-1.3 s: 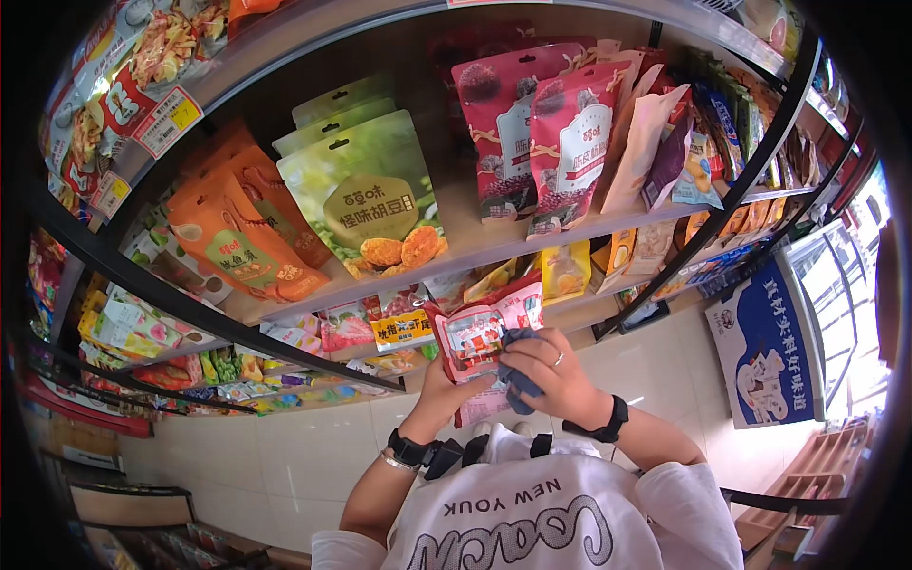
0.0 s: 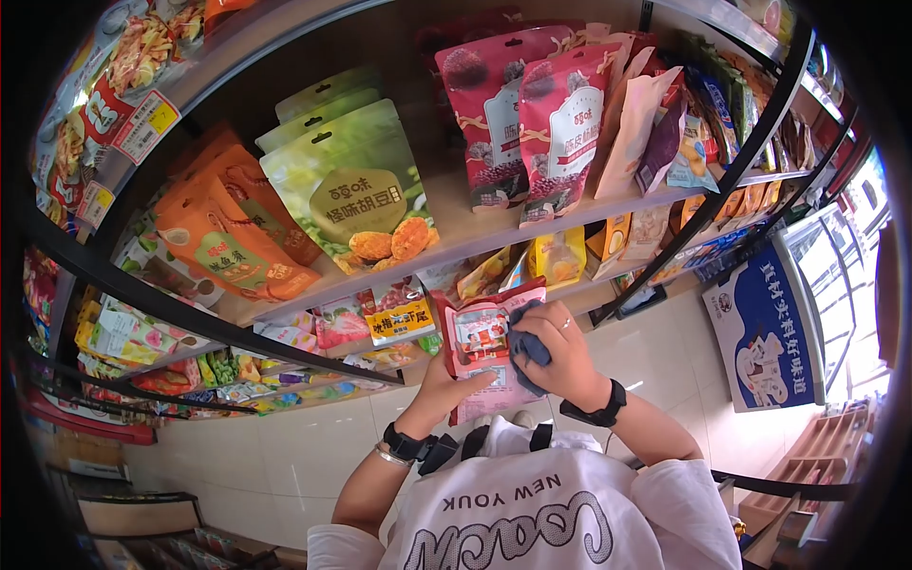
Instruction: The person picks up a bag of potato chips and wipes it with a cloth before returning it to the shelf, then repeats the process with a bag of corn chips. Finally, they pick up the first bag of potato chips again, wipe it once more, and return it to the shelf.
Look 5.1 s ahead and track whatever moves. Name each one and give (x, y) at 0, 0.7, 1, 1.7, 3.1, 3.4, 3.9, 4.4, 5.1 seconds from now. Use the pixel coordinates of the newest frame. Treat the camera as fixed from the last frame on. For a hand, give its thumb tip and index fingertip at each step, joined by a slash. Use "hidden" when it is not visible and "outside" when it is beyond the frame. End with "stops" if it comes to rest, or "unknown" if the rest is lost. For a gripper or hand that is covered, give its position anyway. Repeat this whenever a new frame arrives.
red potato chip bag: (487, 346) (474, 353) (473, 335) (465, 324) (313, 207) hidden hidden hidden hidden
dark blue cloth: (527, 349) (486, 353) (502, 375) (507, 371) (515, 279) (454, 39) outside outside outside
left hand: (492, 377)/(482, 339) (494, 387)/(480, 341) (477, 363)/(469, 330) (471, 356)/(454, 321) (369, 299)/(217, 203) unknown
right hand: (518, 360)/(515, 334) (491, 380)/(470, 359) (506, 383)/(486, 359) (506, 382)/(493, 359) (448, 327)/(477, 233) (341, 27)/outside unknown

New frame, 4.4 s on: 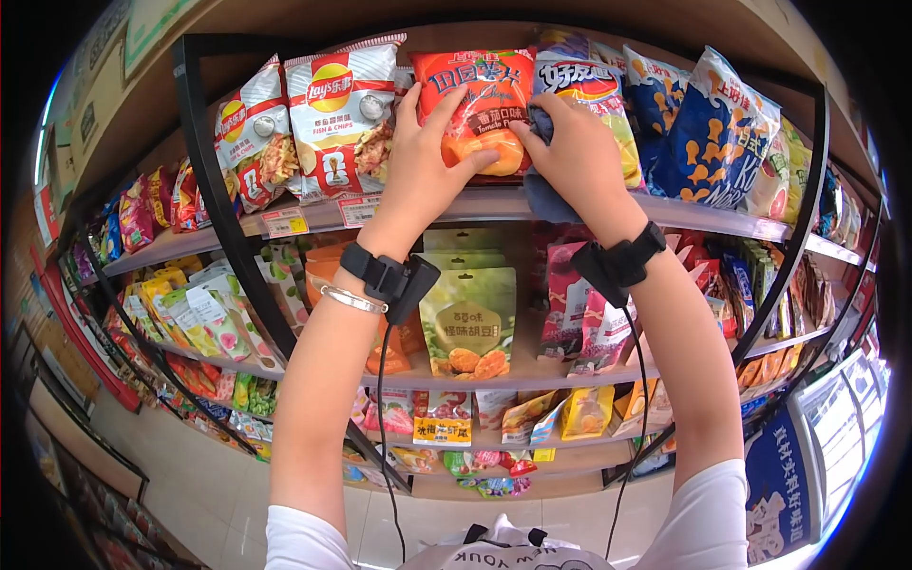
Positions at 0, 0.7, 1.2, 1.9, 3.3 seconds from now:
red potato chip bag: (477, 110) (472, 114) (466, 113) (456, 116) (450, 119)
dark blue cloth: (547, 168) (567, 177) (558, 181) stops
left hand: (493, 155)/(460, 87) (484, 158)/(463, 88) (476, 162)/(455, 95) (434, 153)/(401, 95) (540, 251)/(529, 181)
right hand: (515, 126)/(537, 108) (532, 132)/(537, 113) (522, 143)/(522, 97) (500, 148)/(496, 107) (533, 146)/(549, 128)

